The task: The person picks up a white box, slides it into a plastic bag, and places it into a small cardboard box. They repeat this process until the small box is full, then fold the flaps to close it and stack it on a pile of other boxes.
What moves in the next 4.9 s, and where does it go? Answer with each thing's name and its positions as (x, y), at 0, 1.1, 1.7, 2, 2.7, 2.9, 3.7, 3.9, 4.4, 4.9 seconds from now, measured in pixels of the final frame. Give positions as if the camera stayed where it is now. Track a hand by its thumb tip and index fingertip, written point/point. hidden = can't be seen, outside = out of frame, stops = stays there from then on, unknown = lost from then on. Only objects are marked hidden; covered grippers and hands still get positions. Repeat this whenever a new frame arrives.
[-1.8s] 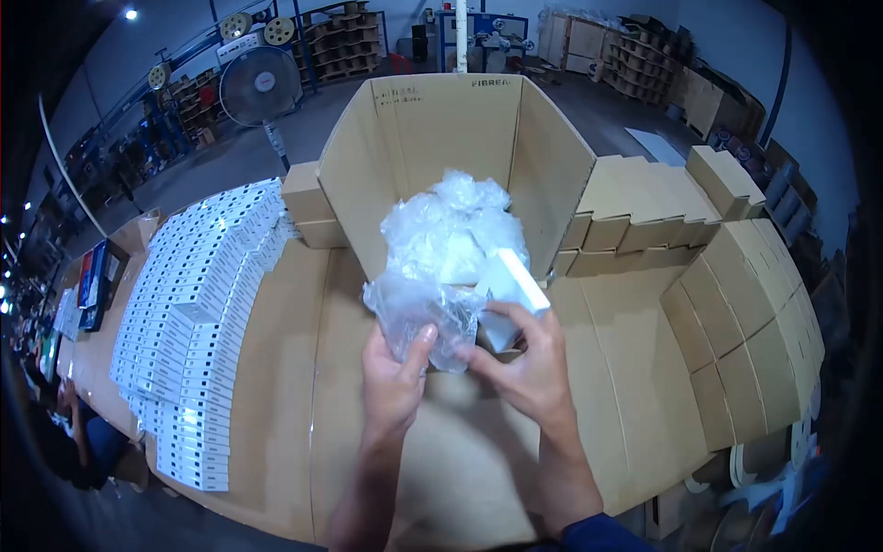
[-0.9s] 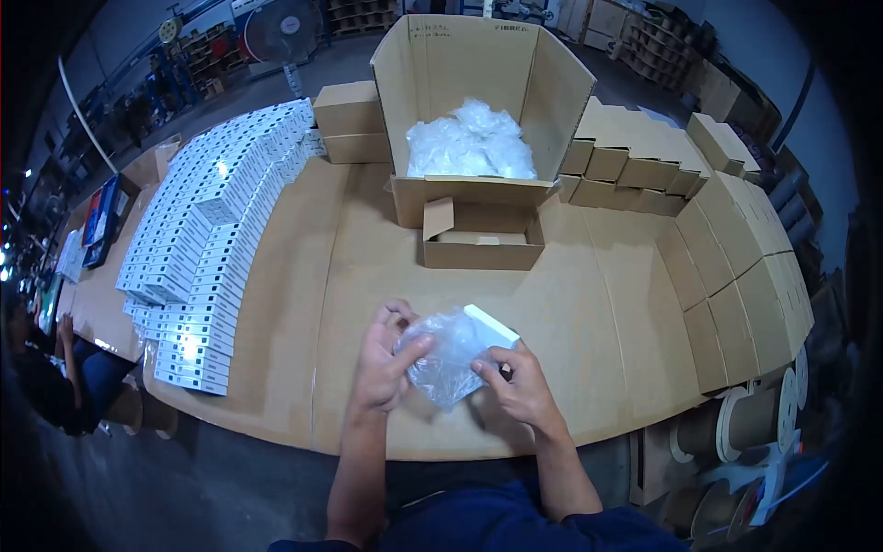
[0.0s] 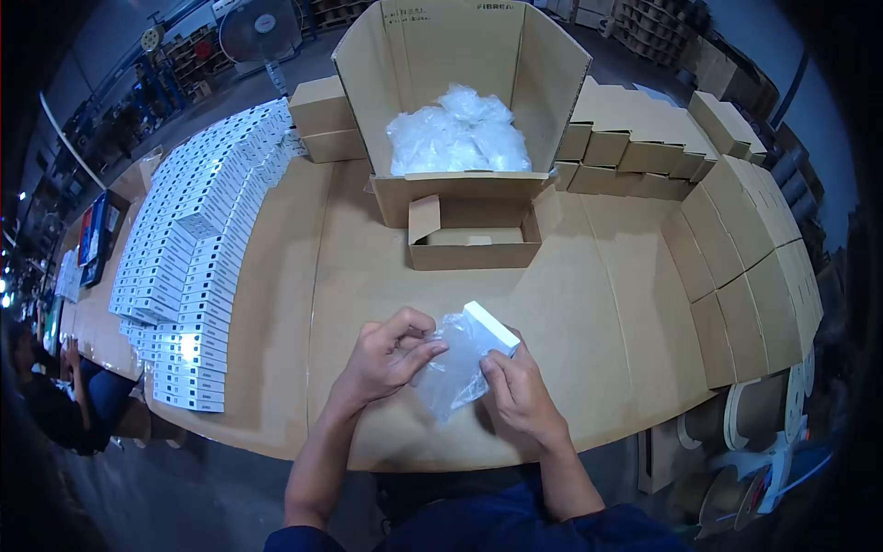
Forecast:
small white box: (484, 339) (477, 322) (468, 318) (433, 326) (415, 329) (422, 331) (427, 363) (414, 354) (417, 365) (442, 335)
clear plastic bag: (447, 367) (433, 345) (441, 362) (438, 365) (424, 355) (424, 352) (421, 358) (410, 354) (416, 356) (433, 327)
left hand: (443, 347)/(431, 334) (445, 375)/(424, 338) (452, 380)/(433, 350) (452, 378)/(423, 337) (383, 347)/(395, 322) (377, 346)/(401, 325) (380, 343)/(401, 340) (370, 339)/(389, 335) (369, 333)/(389, 334) (406, 326)/(403, 301)
right hand: (481, 363)/(477, 361) (461, 371)/(462, 355) (491, 331)/(473, 329) (475, 331)/(435, 325) (446, 345)/(453, 328) (450, 335)/(455, 331) (464, 336)/(466, 318) (443, 346)/(437, 333) (450, 334)/(444, 331) (443, 350)/(446, 318)

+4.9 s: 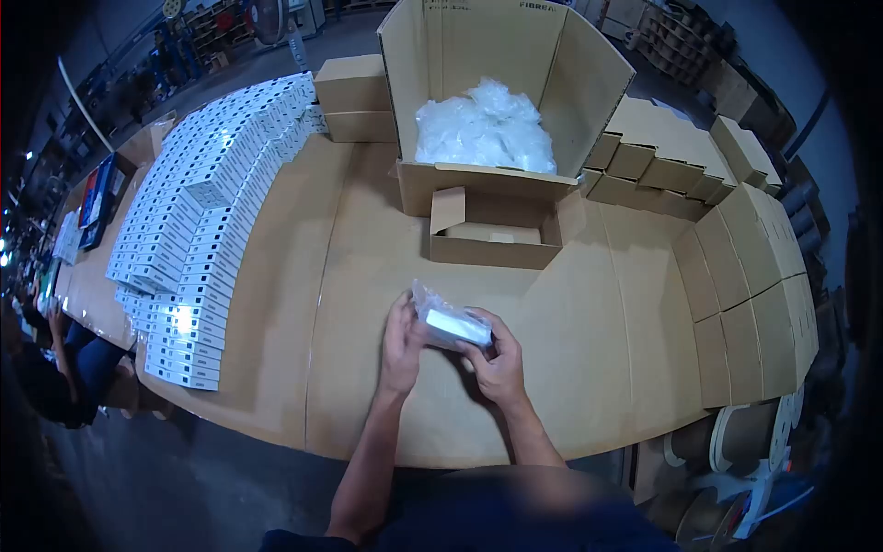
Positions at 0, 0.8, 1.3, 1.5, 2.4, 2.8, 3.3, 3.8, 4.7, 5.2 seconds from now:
small white box: (457, 330) (444, 342) (459, 344) (460, 337) (552, 210) (549, 222) stops
clear plastic bag: (448, 322) (440, 335) (456, 345) (457, 338) (552, 211) (548, 223) stops
small white box: hidden hidden hidden hidden hidden hidden hidden hidden (256, 178) (534, 97)
left hand: (423, 318)/(420, 292) (412, 317)/(428, 311) (446, 355)/(450, 321) (445, 351)/(446, 326) (440, 283)/(441, 235) (440, 285)/(439, 236) (399, 292)/(393, 271) (195, 208)/(184, 180) (256, 221)/(251, 194) (449, 108)/(447, 103)
right hand: (456, 346)/(463, 313) (461, 363)/(455, 338) (469, 356)/(466, 330) (475, 347)/(470, 322) (558, 218)/(568, 217) (554, 223)/(560, 226) (544, 245)/(549, 224) (253, 193)/(224, 164) (268, 167)/(259, 158) (532, 104)/(517, 97)

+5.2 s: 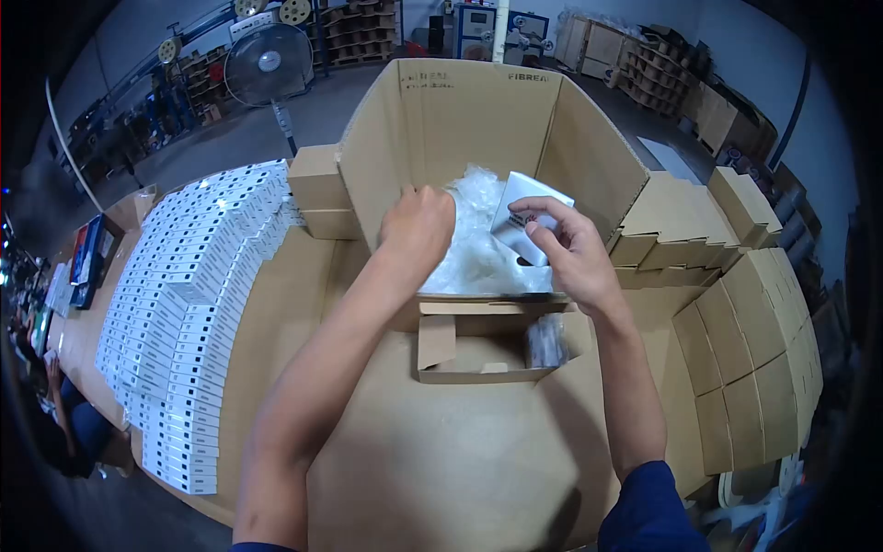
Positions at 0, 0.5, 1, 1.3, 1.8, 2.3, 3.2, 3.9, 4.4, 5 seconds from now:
small white box: (530, 218) (567, 217) (543, 368) (495, 444) (523, 460) (512, 464) (581, 456) (515, 478) (469, 461) (453, 450)
clear plastic bag: hidden (453, 198) (479, 431) (461, 466) (477, 469) (482, 483) (475, 487) (483, 490) (472, 485) (451, 474)
left hand: (432, 224)/(429, 215) (445, 198)/(435, 190) (445, 432)/(441, 411) (434, 469)/(419, 448) (456, 505)/(448, 495) (474, 488)/(460, 480) (480, 499)/(467, 482) (483, 503)/(464, 470) (450, 487)/(455, 460) (413, 465)/(429, 437)
right hand: (527, 229)/(510, 218) (538, 244)/(546, 210) (566, 383)/(533, 375) (475, 476)/(483, 465) (497, 492)/(509, 487) (493, 495)/(503, 485) (586, 470)/(614, 461) (539, 485)/(522, 495) (501, 471)/(470, 459) (493, 465)/(494, 454)

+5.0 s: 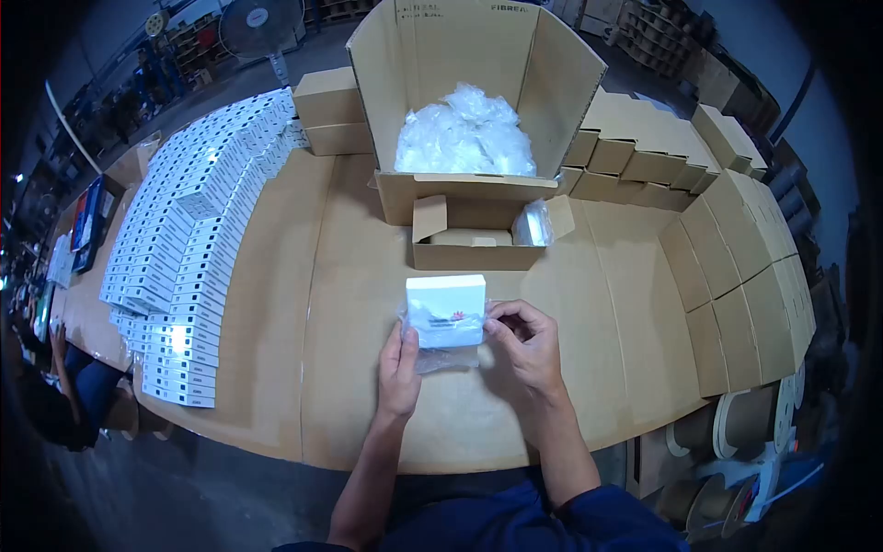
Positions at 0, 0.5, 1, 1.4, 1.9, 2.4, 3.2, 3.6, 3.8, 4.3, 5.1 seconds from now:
small white box: (446, 312) (451, 336) (450, 341) (448, 346) (459, 346) (456, 335) (524, 215) (519, 226) stops
clear plastic bag: (444, 339) (454, 332) (447, 338) (441, 339) (451, 348) (450, 335) (524, 213) (519, 225) stops
left hand: (407, 329)/(422, 306) (416, 328)/(429, 302) (422, 326)/(438, 323) (408, 326)/(422, 324) (443, 353)/(441, 319) (446, 350)/(443, 312) (418, 294)/(418, 243) (415, 297)/(418, 246) (421, 296)/(418, 245) (221, 252)/(199, 219) (189, 225)/(187, 207)
right hand: (485, 326)/(486, 315) (493, 314)/(494, 313) (491, 326)/(489, 313) (470, 358)/(459, 337) (476, 359)/(471, 334) (490, 352)/(484, 336) (526, 225)/(535, 223) (522, 232)/(527, 236) (523, 251)/(532, 229) (308, 251)/(285, 224) (228, 193)/(203, 160)

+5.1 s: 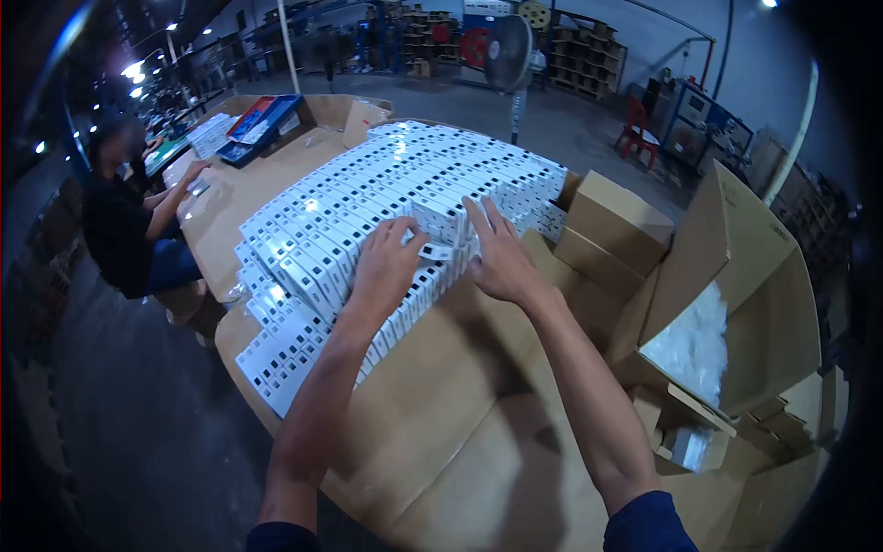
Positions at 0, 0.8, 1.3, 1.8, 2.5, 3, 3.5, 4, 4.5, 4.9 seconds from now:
small white box: (432, 250) (771, 338) (769, 325) (756, 321) (756, 401) (681, 502) (659, 534) (643, 535) (654, 525) (695, 525)
clear plastic bag: hidden hidden (737, 311) (726, 304) (752, 355) (640, 507) (634, 535) (609, 522) (607, 526) (599, 540)
left hand: (413, 258)/(425, 240) (708, 307)/(717, 295) (724, 297)/(722, 289) (720, 265)/(710, 261) (749, 347)/(744, 347) (619, 497)/(619, 500) (632, 547)/(642, 531) (642, 490)/(639, 469) (609, 546)/(614, 507) outside/(594, 519)
right hand: (480, 258)/(472, 201) (761, 350)/(761, 329) (749, 331)/(762, 311) (746, 324)/(745, 326) (754, 405)/(734, 413) (653, 525)/(649, 520) (627, 550)/(637, 547) (625, 551)/(625, 547) (643, 540)/(644, 532) (690, 543)/(722, 536)

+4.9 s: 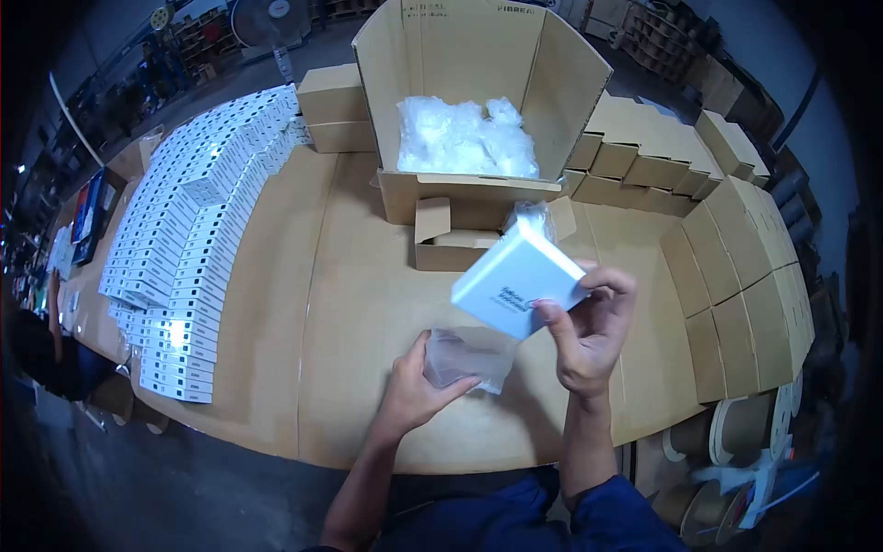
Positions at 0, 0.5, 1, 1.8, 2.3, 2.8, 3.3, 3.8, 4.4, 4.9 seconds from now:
small white box: (519, 280) (492, 309) (474, 318) (449, 319) (463, 340) (467, 334) (454, 338) (460, 344) (450, 337) (452, 350)
clear plastic bag: (469, 359) (466, 365) (467, 359) (445, 359) (455, 364) (463, 359) (454, 345) (460, 339) (450, 333) (454, 346)
left hand: (475, 379)/(448, 339) (470, 385)/(449, 347) (472, 385)/(450, 340) (410, 336)/(428, 317) (418, 344)/(432, 323) (430, 341)/(426, 332) (411, 335)/(401, 333) (415, 329)/(409, 319) (413, 327)/(428, 325) (419, 333)/(422, 310)
right hand: (538, 306)/(581, 278) (510, 315)/(534, 292) (490, 317)/(483, 308) (483, 326)/(471, 323) (492, 322)/(484, 320) (509, 324)/(501, 312) (500, 328)/(500, 321) (509, 318)/(511, 318) (492, 346)/(491, 325) (468, 365)/(464, 340)

